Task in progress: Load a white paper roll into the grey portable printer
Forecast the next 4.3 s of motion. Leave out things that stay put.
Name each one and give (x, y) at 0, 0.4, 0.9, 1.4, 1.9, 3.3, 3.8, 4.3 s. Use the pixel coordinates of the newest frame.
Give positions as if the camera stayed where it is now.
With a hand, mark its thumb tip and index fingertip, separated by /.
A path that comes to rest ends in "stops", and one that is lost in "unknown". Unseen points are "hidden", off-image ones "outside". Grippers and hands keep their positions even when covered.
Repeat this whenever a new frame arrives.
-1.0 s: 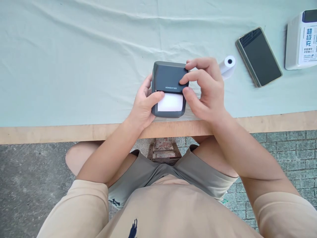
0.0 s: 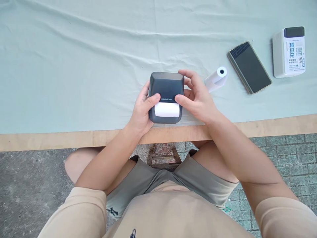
thin white paper roll with wide black core: (167, 110) (168, 109) (170, 96) (169, 97) (176, 88) (197, 87) stops
thick white paper roll with small core: (217, 78) (217, 78) (217, 78) (217, 78) hidden (218, 77) (225, 67) (193, 77)
left hand: (158, 88)/(161, 81) (147, 84)/(160, 88) (149, 84)/(160, 90) (150, 85)/(161, 90) (148, 84)/(161, 89) stops
right hand: (174, 99)/(178, 73) (174, 101)/(172, 72) (188, 73)/(199, 71) (175, 94)/(172, 90) (183, 96)/(173, 85) (213, 84)/(221, 68) (216, 72)/(229, 49) (174, 86)/(190, 66)

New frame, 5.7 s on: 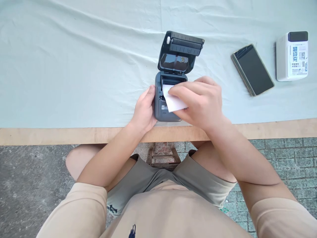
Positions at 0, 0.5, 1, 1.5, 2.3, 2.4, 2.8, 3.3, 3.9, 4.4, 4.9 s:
thick white paper roll with small core: (174, 97) (171, 91) (173, 96) (172, 106) (170, 110) (171, 110) (171, 110) (171, 110) (175, 95) (178, 97) (243, 61)
left hand: (153, 83)/(164, 89) (162, 90)/(165, 85) (173, 107)/(164, 83) (172, 103)/(165, 84) (164, 91)/(169, 87) (165, 92)/(169, 87) (153, 82)/(167, 87) (156, 85)/(165, 87) (155, 84)/(167, 84) (157, 84)/(167, 85) (154, 82)/(167, 84)
right hand: (176, 94)/(173, 99) (162, 116)/(164, 105) (196, 78)/(199, 54) (181, 95)/(177, 94) (179, 98)/(181, 77) (178, 99)/(180, 78) (183, 95)/(179, 79) (180, 107)/(182, 78) (186, 84)/(187, 85) (186, 99)/(178, 87) (225, 66)/(234, 60)

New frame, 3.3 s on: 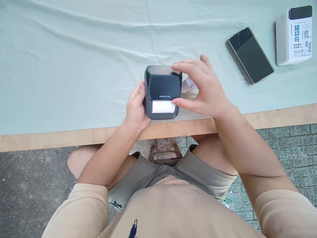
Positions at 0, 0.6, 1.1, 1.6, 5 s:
thick white paper roll with small core: (163, 106) (167, 90) (169, 92) (234, 47) (211, 77)
left hand: (145, 81)/(155, 83) (144, 79)/(157, 79) (145, 80)/(157, 80) (143, 78)/(157, 79) (113, 70)/(102, 34)
right hand: (171, 102)/(171, 72) (176, 77)/(177, 79) (178, 94)/(169, 81) (216, 54)/(226, 47) (231, 54)/(233, 41)

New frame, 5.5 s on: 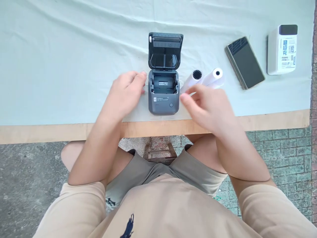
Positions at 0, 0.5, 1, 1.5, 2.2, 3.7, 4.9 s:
grey portable printer: (164, 91) (159, 89) (159, 89) (161, 96) (154, 86) (155, 88) (165, 92)
thick white paper roll with small core: (212, 78) (212, 78) (212, 78) (212, 76) (211, 74) (160, 84) (168, 95)
left hand: (144, 71)/(147, 86) (139, 63)/(150, 74) (140, 61)/(157, 72) (143, 66)/(165, 76) (132, 59)/(153, 71) (138, 63)/(155, 71) (164, 99)/(165, 72)
right hand: (180, 94)/(186, 98) (162, 100)/(172, 94) (170, 87)/(177, 86) unknown

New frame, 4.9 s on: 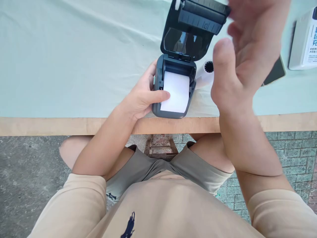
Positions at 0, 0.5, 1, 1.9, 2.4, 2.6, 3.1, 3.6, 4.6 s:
grey portable printer: (174, 86) (168, 78) (167, 79) (171, 79) (176, 74) (174, 73) (176, 79) (174, 80) (168, 75)
thick white paper roll with small core: (176, 89) (171, 94) (169, 97) (175, 98) (179, 95) (173, 94) (180, 82) (180, 84) (247, 47)
left hand: (172, 94)/(174, 62) (164, 73)/(164, 53) (161, 71)/(165, 56) (152, 59)/(162, 54) (153, 63)/(169, 65) (150, 57)/(165, 62) (153, 58)/(164, 73) (159, 64)/(173, 70) (148, 59)/(159, 66)
right hand: (222, 50)/outside (184, 81)/(175, 80) (191, 78)/(182, 66) (190, 75)/(183, 54) (196, 72)/(185, 45) (190, 78)/(187, 41) (234, 31)/(236, 52) (187, 83)/(185, 78) (230, 62)/(238, 46)

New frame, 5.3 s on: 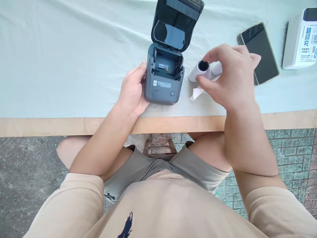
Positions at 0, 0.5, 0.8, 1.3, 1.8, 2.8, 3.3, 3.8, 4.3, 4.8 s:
grey portable printer: (165, 75) (165, 76) (165, 77) (165, 77) (165, 77) (165, 76) (163, 73) (172, 78) (167, 72) (168, 72)
thin white paper roll with wide black core: (199, 71) (189, 59) (173, 63) (175, 59) (174, 62) (173, 65) (164, 74) (173, 82) (167, 93) (168, 90)
left hand: (144, 58)/(156, 66) (146, 59)/(157, 69) (147, 60)/(157, 71) (149, 61)/(158, 71) (149, 60)/(158, 71) (148, 60)/(156, 71) (149, 57)/(162, 66) (167, 83)/(168, 64) (160, 65)/(165, 65) (142, 47)/(163, 67)
right hand: (194, 80)/(203, 65) (192, 71)/(183, 53) (179, 69)/(165, 56) (184, 66)/(169, 55) (185, 70)/(169, 57) (184, 75)/(169, 59) (163, 97)/(164, 90) (215, 41)/outside (181, 68)/(185, 48) (176, 71)/(181, 45)

